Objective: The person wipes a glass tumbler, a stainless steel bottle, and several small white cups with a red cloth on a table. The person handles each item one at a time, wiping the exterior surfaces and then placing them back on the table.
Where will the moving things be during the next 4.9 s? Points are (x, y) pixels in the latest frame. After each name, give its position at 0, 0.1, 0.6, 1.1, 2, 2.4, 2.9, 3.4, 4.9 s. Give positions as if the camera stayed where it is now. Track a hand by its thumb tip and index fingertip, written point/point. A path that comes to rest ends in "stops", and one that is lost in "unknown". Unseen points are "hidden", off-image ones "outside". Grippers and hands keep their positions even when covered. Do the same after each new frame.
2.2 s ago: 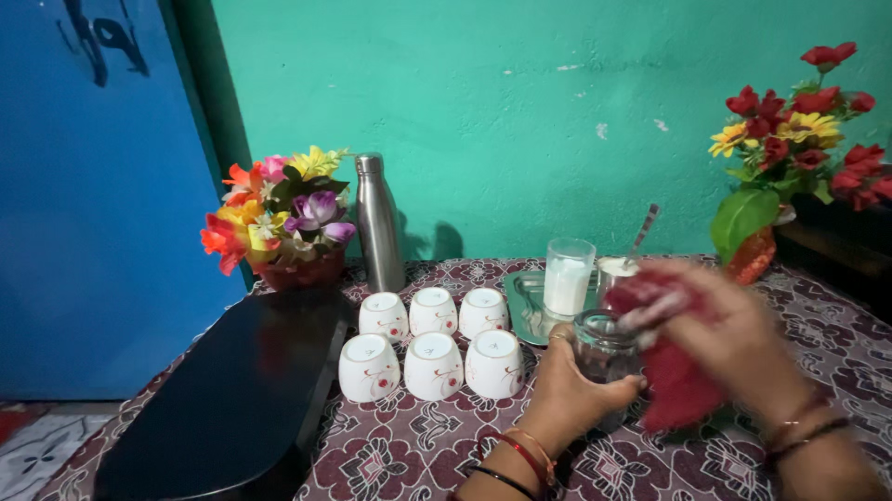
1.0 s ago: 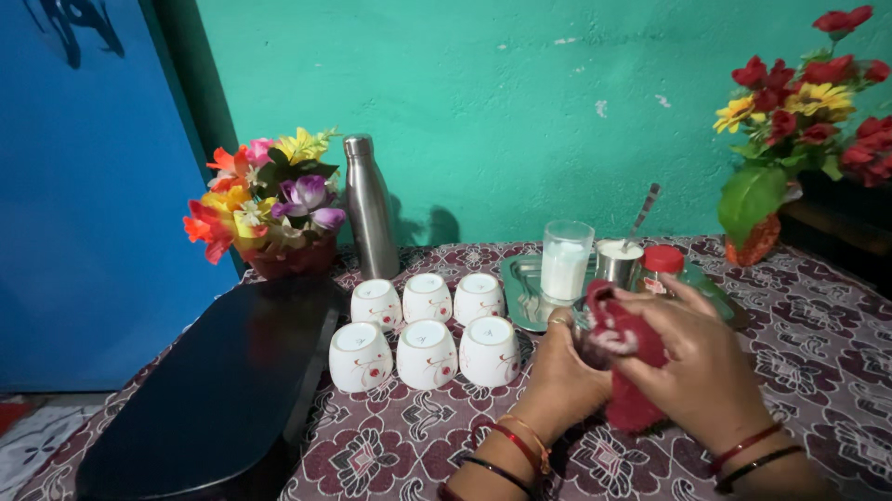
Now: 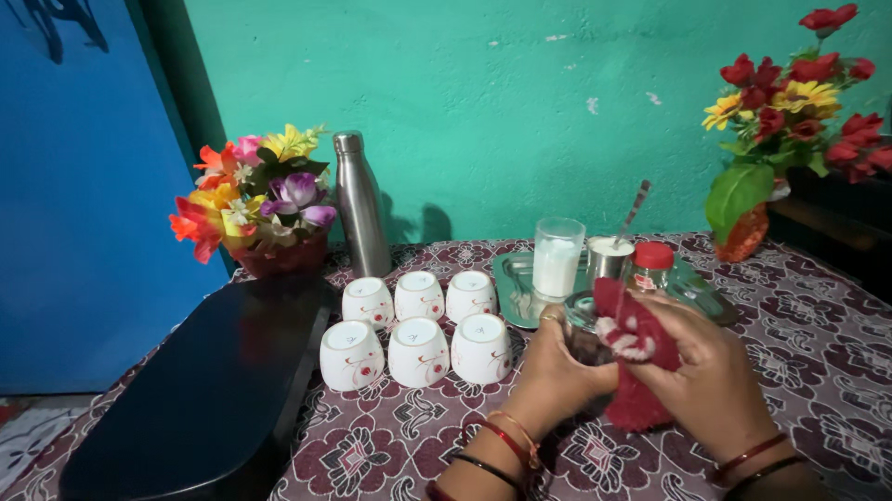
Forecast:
empty clear glass tumbler: (587, 337) (578, 338) (567, 339) (579, 339) (660, 336) (656, 345) (690, 348) (677, 351) (643, 317)
red cloth with white pattern: (634, 351) (620, 347) (601, 337) (618, 367) (722, 369) (729, 378) (737, 397) (741, 400) (700, 366)
left hand: (626, 364)/(591, 318) (628, 362)/(592, 313) (626, 353)/(585, 308) (606, 374)/(568, 314) (693, 390)/(620, 321) (582, 306)/(636, 352) (636, 303)/(619, 317) (599, 313)/(657, 390) (625, 363)/(584, 350)
right hand: (626, 357)/(634, 297) (608, 361)/(606, 301) (561, 320)/(572, 305) (597, 373)/(611, 360) (709, 312)/(673, 295) (716, 326)/(669, 299) (737, 335)/(674, 292) (720, 345)/(659, 336) (680, 394)/(661, 337)

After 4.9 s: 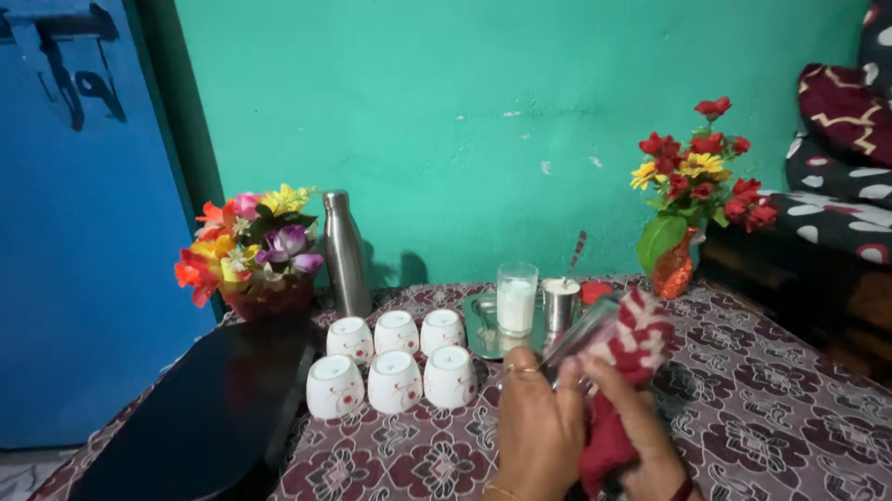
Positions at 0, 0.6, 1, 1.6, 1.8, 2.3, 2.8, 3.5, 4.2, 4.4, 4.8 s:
empty clear glass tumbler: (580, 341) (570, 338) (566, 380) (546, 377) (543, 380) (546, 372) (519, 333) (483, 280) (438, 267) (439, 282) (437, 290)
red cloth with white pattern: (623, 379) (605, 391) (595, 401) (613, 433) (668, 403) (584, 372) (575, 370) (556, 370) (506, 377) stops
left hand: (566, 378)/(537, 371) (603, 317)/(569, 343) (572, 316)/(585, 345) (529, 307)/(554, 318) (560, 350)/(542, 325) (587, 374)/(570, 335) (585, 384)/(570, 330) (512, 251)/(477, 232) (456, 250)/(419, 235) (456, 265)/(419, 249) (459, 279)/(419, 264)
right hand: (608, 401)/(595, 358) (577, 404)/(573, 359) (562, 417)/(552, 393) (602, 371)/(580, 381) (701, 355)/(686, 359) (569, 379)/(571, 374) (561, 377)/(557, 352) (540, 332)/(541, 354) (519, 400)/(505, 377) stops

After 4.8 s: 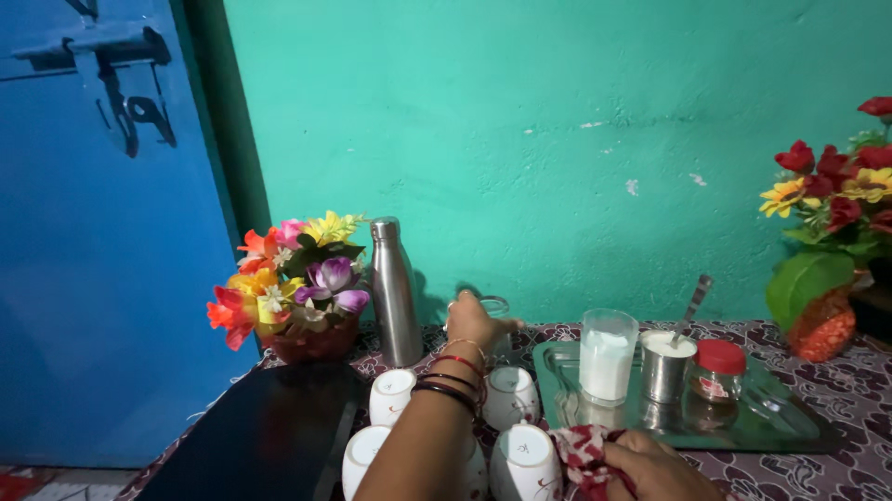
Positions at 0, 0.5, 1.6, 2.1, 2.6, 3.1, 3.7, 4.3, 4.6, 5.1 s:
stainless steel bottle: (394, 295) (394, 295) (399, 297) (415, 240) (721, 447) (732, 453) (808, 460) (755, 445) (760, 460) (731, 454)
red cloth with white pattern: (588, 458) (591, 456) (586, 453) (601, 471) (820, 391) (733, 388) (824, 470) outside outside outside
left hand: (524, 326)/(475, 304) (489, 335)/(502, 295) (417, 253)/(399, 225) (449, 173)/(431, 129) (765, 263)/(717, 219) (750, 298)/(697, 289) (856, 310)/(807, 278) (770, 280)/(719, 286) (740, 288)/(692, 276) (756, 283)/(723, 282)
right hand: (613, 486)/(589, 453) (617, 485)/(604, 461) (607, 480)/(593, 453) outside/(612, 460) (849, 344)/(838, 304) (712, 401)/(748, 380) (745, 408)/(783, 396) (720, 500)/(803, 428) outside/(840, 490) (690, 382)/(755, 311)

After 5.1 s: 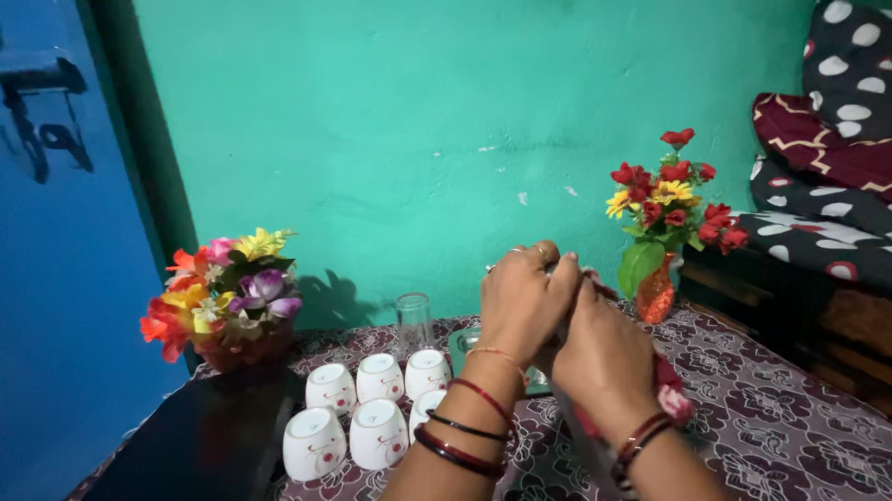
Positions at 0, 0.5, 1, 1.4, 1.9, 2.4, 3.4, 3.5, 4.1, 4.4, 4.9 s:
stainless steel bottle: (562, 376) (581, 385) (571, 393) (583, 401) (576, 406) (563, 388) (525, 397) (523, 401) (532, 422) (527, 415) (512, 415)
red cloth with white pattern: (658, 385) (642, 432) (656, 428) (630, 431) (629, 403) (636, 427) (584, 405) (595, 428) (603, 414) (585, 451) (593, 442)
left hand: (568, 262)/(556, 264) (556, 269)/(544, 272) (544, 272)/(532, 286) (580, 271)/(566, 273) (565, 274)/(532, 287) (557, 271)/(536, 276) (505, 280)/(484, 286) (496, 278)/(477, 296) (528, 285)/(510, 273) (508, 289)/(510, 281) (479, 299)/(479, 296)
right hand: (541, 334)/(578, 283) (552, 417)/(609, 364) (565, 464)/(621, 426) (539, 355)/(572, 302) (557, 448)/(604, 396) (554, 458)/(627, 385) (513, 450)/(560, 410) (513, 477)/(575, 421) (486, 352)/(517, 315) (486, 391)/(505, 353) outside/(582, 468)

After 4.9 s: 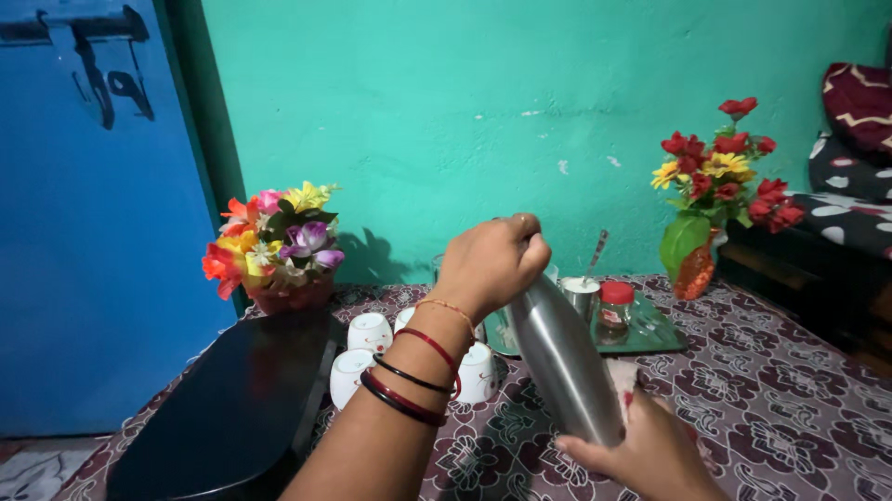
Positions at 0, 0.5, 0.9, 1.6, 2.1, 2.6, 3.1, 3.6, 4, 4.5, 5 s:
stainless steel bottle: (560, 351) (577, 356) (532, 310) (549, 323) (537, 309) (559, 327) (590, 346) (564, 319) (560, 337) (589, 359) (577, 323)
red cloth with white pattern: (631, 390) (678, 289) (551, 317) (587, 355) (551, 282) (597, 399) (585, 320) (570, 353) (586, 399) (579, 324) (583, 377)
left hand: (537, 241)/(534, 241) (574, 249)/(553, 242) (542, 236)/(532, 233) (530, 235)/(532, 245) (545, 223)/(533, 229) (531, 227)/(515, 239) (585, 222)/(562, 228) (548, 225)/(532, 231) (530, 225)/(505, 246) (586, 232)/(561, 223) (584, 223)/(554, 222)
right hand: (570, 446)/(618, 414) (761, 220)/(740, 235) (566, 278)/(566, 273) (631, 311)/(609, 297) (518, 314)/(574, 250) (580, 427)/(627, 360) (537, 283)/(574, 236) (558, 366)/(600, 292) (574, 421)/(624, 341) (538, 283)/(567, 236) (563, 378)/(590, 321)

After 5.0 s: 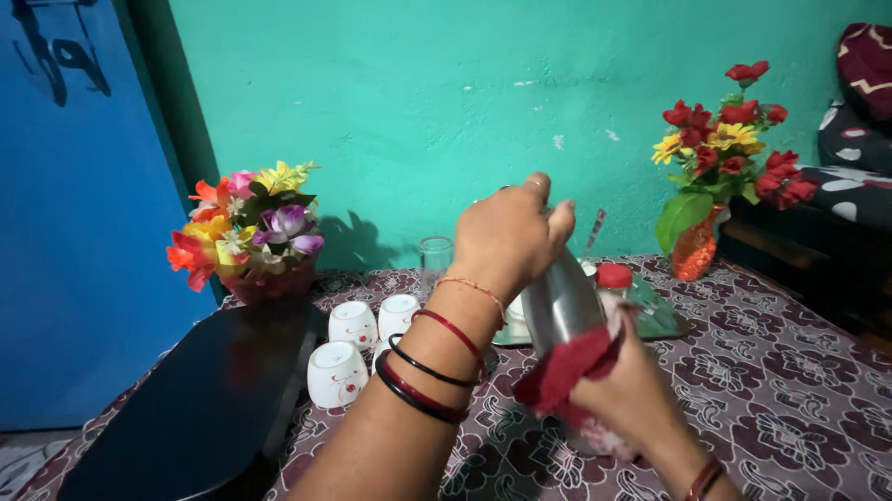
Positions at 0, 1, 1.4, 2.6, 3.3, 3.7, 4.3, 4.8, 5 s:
stainless steel bottle: (564, 315) (577, 361) (562, 332) (615, 325) (511, 325) (521, 357) (515, 310) (521, 347) (522, 343)
red cloth with white pattern: (571, 372) (562, 308) (575, 401) (592, 454) (614, 258) (477, 231) (527, 222) (484, 226) (497, 255)
left hand: (571, 205)/(539, 204) (580, 216)/(560, 209) (568, 220)/(531, 200) (677, 331)/(598, 266) (551, 315)/(494, 266) (559, 279)/(528, 264) (556, 281)/(500, 262) (558, 282)/(522, 256) (560, 294)/(511, 282)
right hand: (549, 374)/(579, 311) (542, 308)/(551, 257) (548, 400)/(576, 330) (607, 291)/(566, 275) (628, 232)/(618, 216) (463, 262)/(477, 226) (513, 195)/(497, 209) (478, 257)/(496, 219) (477, 220)/(501, 217)

